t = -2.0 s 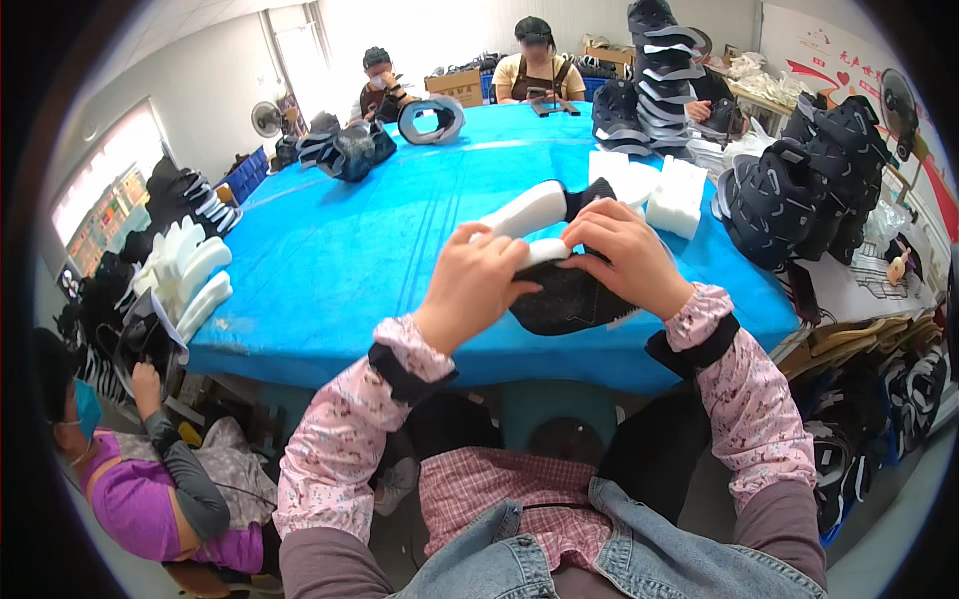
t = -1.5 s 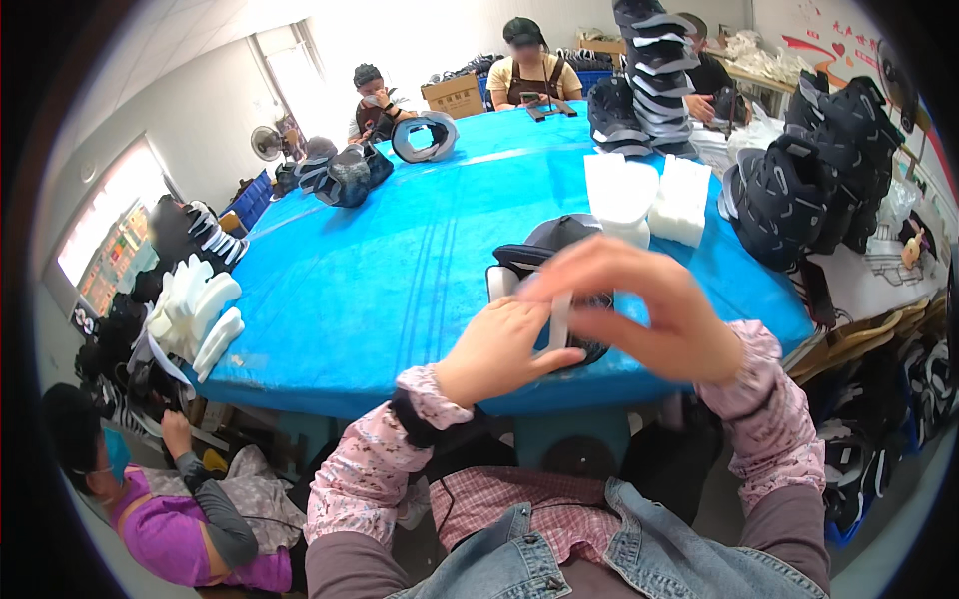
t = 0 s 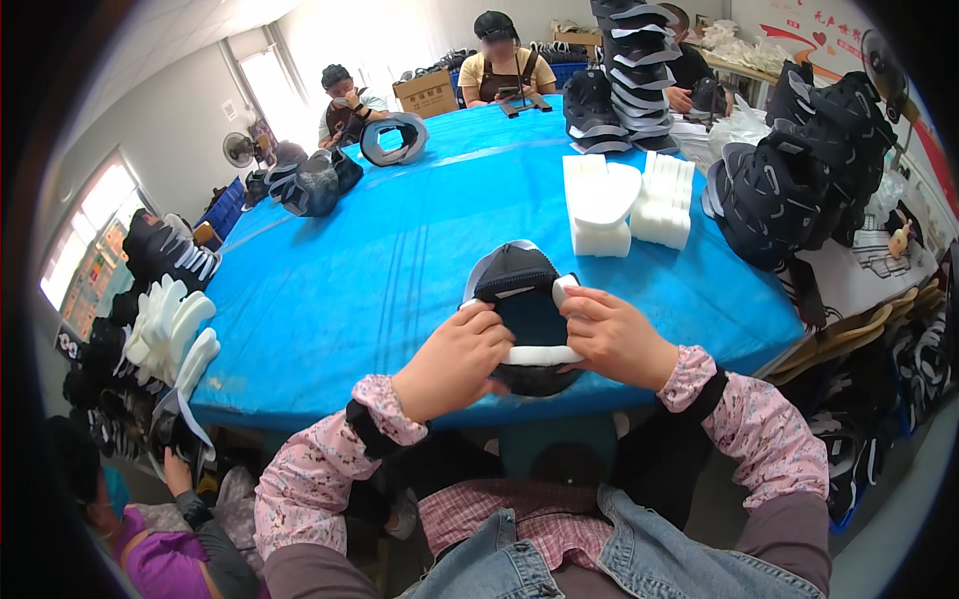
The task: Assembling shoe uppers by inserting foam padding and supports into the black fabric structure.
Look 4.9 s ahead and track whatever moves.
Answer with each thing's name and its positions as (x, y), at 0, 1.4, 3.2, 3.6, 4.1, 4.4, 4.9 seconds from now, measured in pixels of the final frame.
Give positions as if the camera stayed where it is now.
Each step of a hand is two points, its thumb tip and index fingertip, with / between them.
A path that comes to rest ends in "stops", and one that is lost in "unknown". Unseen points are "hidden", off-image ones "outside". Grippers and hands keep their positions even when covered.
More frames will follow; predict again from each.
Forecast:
left hand: (504, 369)/(509, 348) (535, 363)/(537, 342) (506, 356)/(513, 341) (504, 354)/(509, 342) (511, 358)/(509, 344) (514, 362)/(519, 332) (522, 387)/(492, 321)
right hand: (576, 360)/(584, 341) (559, 359)/(557, 354) (564, 302)/(572, 285) (506, 382)/(501, 318) (541, 343)/(552, 309) (576, 314)/(563, 285) (576, 341)/(590, 267)

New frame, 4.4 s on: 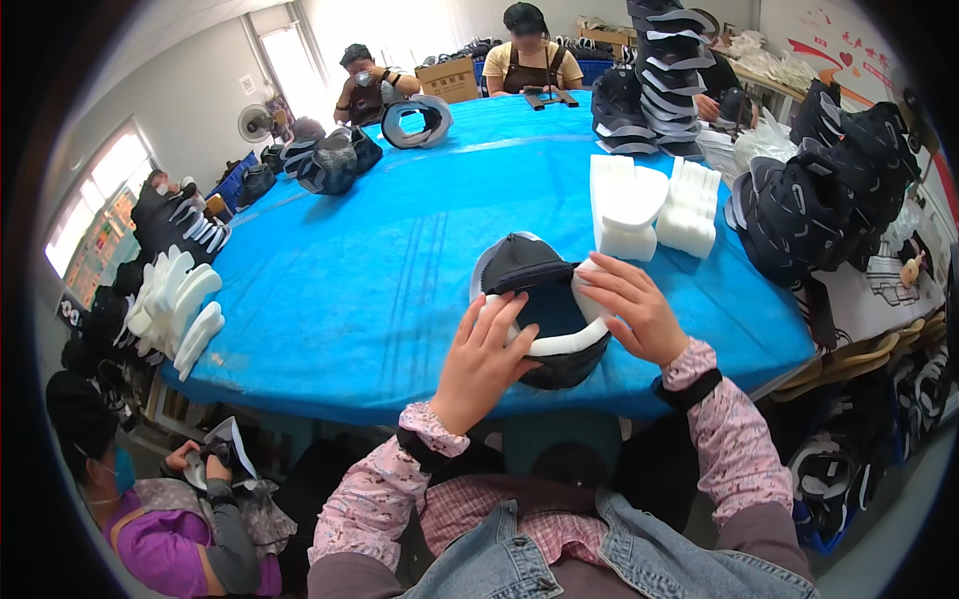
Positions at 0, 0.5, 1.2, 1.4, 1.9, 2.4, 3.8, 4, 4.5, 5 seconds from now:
black fabric shoe upper: (539, 304) (538, 306) (530, 298) (536, 298) (591, 324) (537, 330) (607, 349) (564, 384) (558, 369) (555, 378)
white foam collar padding: (557, 341) (553, 338) (543, 321) (555, 324) (609, 433) (583, 434) hidden hidden hidden hidden
left hand: (529, 360)/(537, 329) (535, 385)/(511, 316) (500, 357)/(466, 305) (498, 377)/(483, 342) (536, 382)/(513, 341) (492, 384)/(468, 366) (491, 408)/(466, 373) (555, 463)/(569, 418) (528, 419)/(547, 397) (522, 436)/(538, 406)
right hand: (597, 315)/(586, 285) (595, 342)/(612, 269) (523, 359)/(546, 308) (540, 375)/(555, 345) (569, 437)/(577, 392) (556, 454)/(544, 411) (603, 379)/(609, 330) (592, 405)/(592, 357) (585, 409)/(591, 352) (583, 430)/(587, 359)

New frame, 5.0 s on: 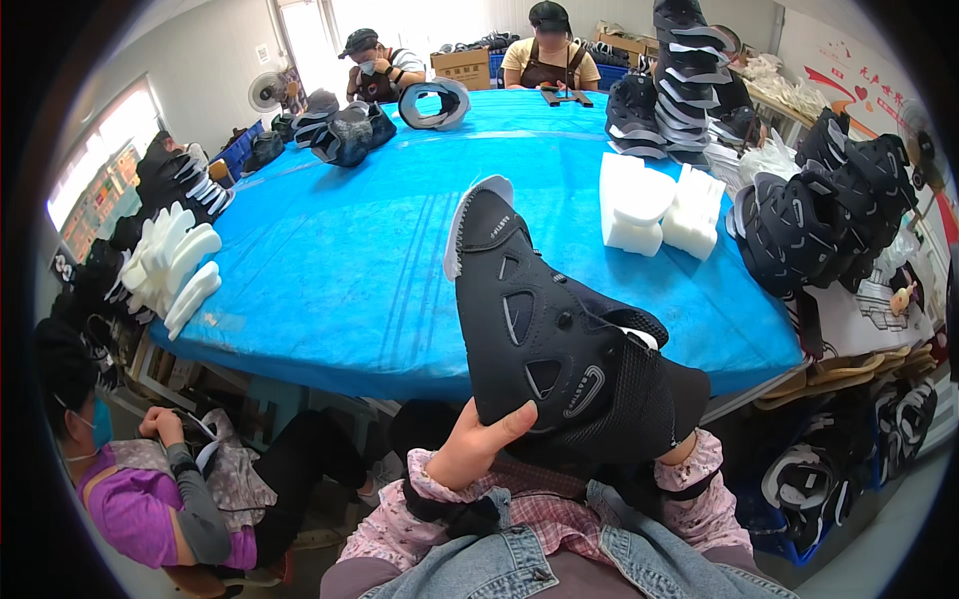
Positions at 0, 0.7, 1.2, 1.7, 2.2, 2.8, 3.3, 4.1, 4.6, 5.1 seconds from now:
black fabric shoe upper: (566, 352) (526, 341) (566, 346) (569, 357) (537, 343) (582, 355) (585, 369) (596, 362) (498, 287) (527, 301)
left hand: (532, 405)/(547, 379) (582, 416)/(580, 381) (588, 442)/(596, 404) (579, 462)/(594, 405) (593, 491)/(601, 413) (564, 470)/(581, 437) (535, 469)/(568, 412) (411, 401)/(477, 366) (313, 352)/(372, 295) (490, 374)/(495, 340)
right hand: (587, 407)/(597, 337) (587, 406)/(616, 376) (687, 318)/(687, 314) (654, 349)/(638, 338) (616, 414)/(619, 363) (698, 358)/(711, 311) (687, 355)/(682, 339) (613, 408)/(650, 340) (561, 438)/(574, 370) (602, 389)/(615, 357)

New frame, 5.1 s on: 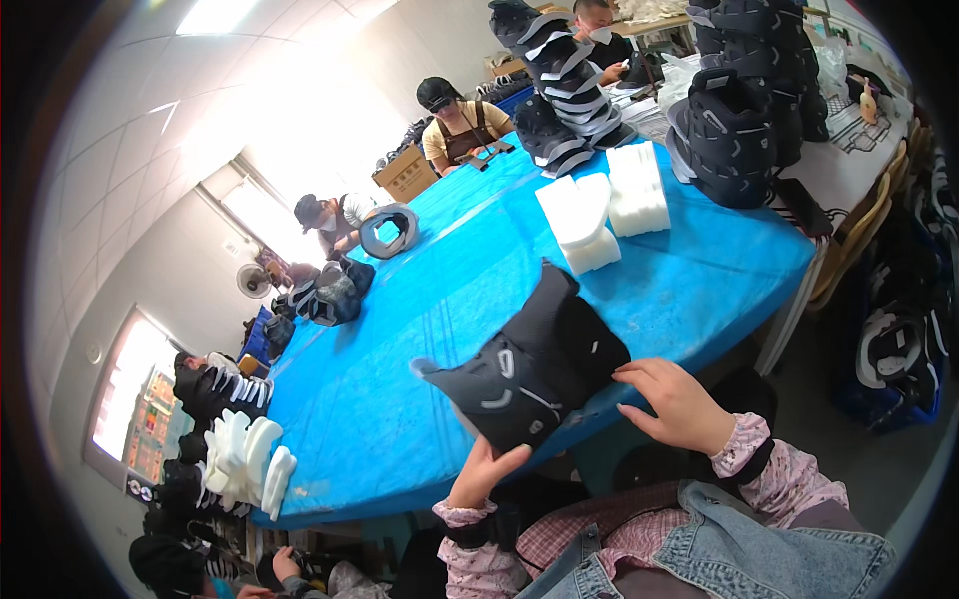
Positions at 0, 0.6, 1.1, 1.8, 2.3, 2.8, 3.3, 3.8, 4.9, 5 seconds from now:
black fabric shoe upper: (527, 367) (534, 374) (534, 382) (549, 367) (540, 371) (537, 450) (544, 530) (596, 498) (582, 499) (580, 498)
left hand: (523, 442)/(521, 411) (473, 404)/(488, 378) (501, 421)/(502, 403) (474, 407)/(508, 386) (432, 405)/(484, 364) (401, 503)/(457, 447) (437, 578)/(473, 522) (576, 532)/(599, 502) stops
right hand: (627, 407)/(622, 374) (661, 332)/(661, 312) (668, 332)/(663, 308) (683, 315)/(674, 300) (671, 317)/(665, 302) (670, 297)/(663, 291) (616, 498)/(600, 499) (657, 453)/(654, 449) (624, 425)/(629, 433) (629, 417)/(633, 424)

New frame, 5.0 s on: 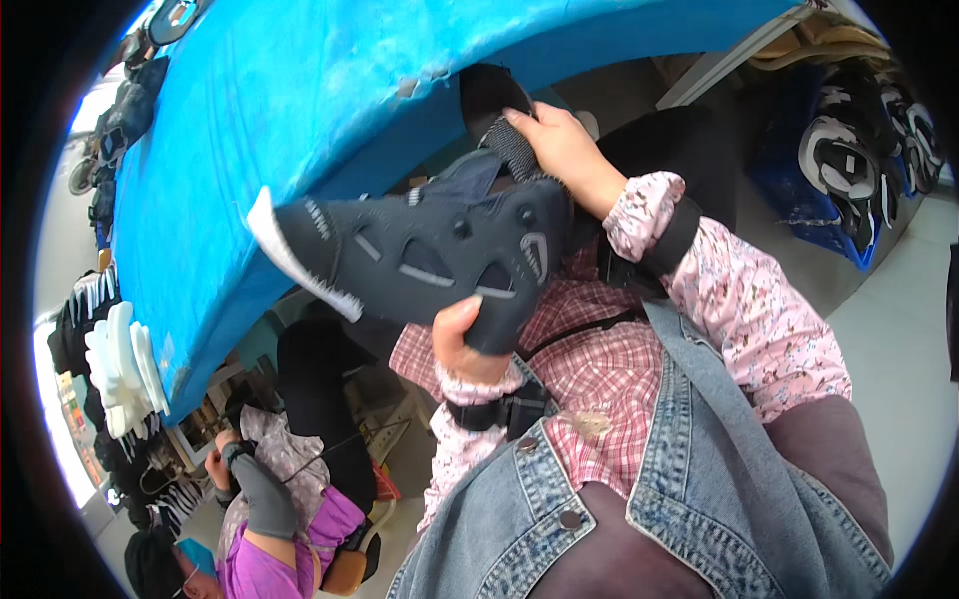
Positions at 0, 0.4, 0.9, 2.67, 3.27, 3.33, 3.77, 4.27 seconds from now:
black fabric shoe upper: (447, 240) (454, 226) (450, 213) (467, 228) (465, 239) (469, 239) (468, 217) (470, 226)
left hand: (455, 302)/(482, 242) (467, 276)/(486, 237) (473, 262)/(472, 250) (463, 287)/(495, 237) (449, 271)/(477, 228) (451, 270)/(479, 228) (458, 250)/(485, 212) (451, 255)/(476, 217)
right hand: (507, 109)/(514, 125) (528, 106)/(519, 102) (527, 110)/(518, 111) (540, 120)/(529, 133) (507, 122)/(530, 131) (512, 121)/(535, 133) (526, 99)/(527, 107) (523, 106)/(521, 113)

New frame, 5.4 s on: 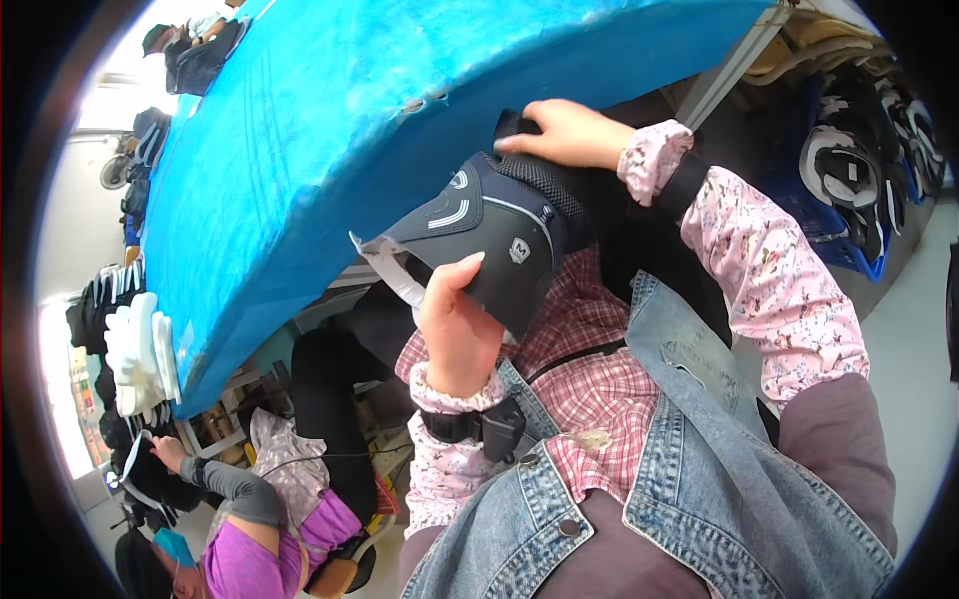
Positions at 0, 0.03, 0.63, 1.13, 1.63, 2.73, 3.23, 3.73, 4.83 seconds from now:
black fabric shoe upper: (491, 228) (488, 231) (487, 246) (492, 236) (493, 237) (479, 241) (490, 249) stops
left hand: (457, 258)/(490, 233) (456, 258)/(486, 233) (462, 258)/(492, 241) (470, 251)/(493, 235) (472, 248)/(502, 232) (435, 244)/(461, 222) (453, 254)/(473, 230) stops
right hand: (495, 139)/(523, 118) (494, 147)/(519, 123) (472, 159)/(492, 162) (489, 138)/(502, 149) (500, 119)/(504, 127) (494, 129)/(500, 119) (509, 159)/(509, 146) (496, 139)/(503, 129) (499, 148)/(500, 139)

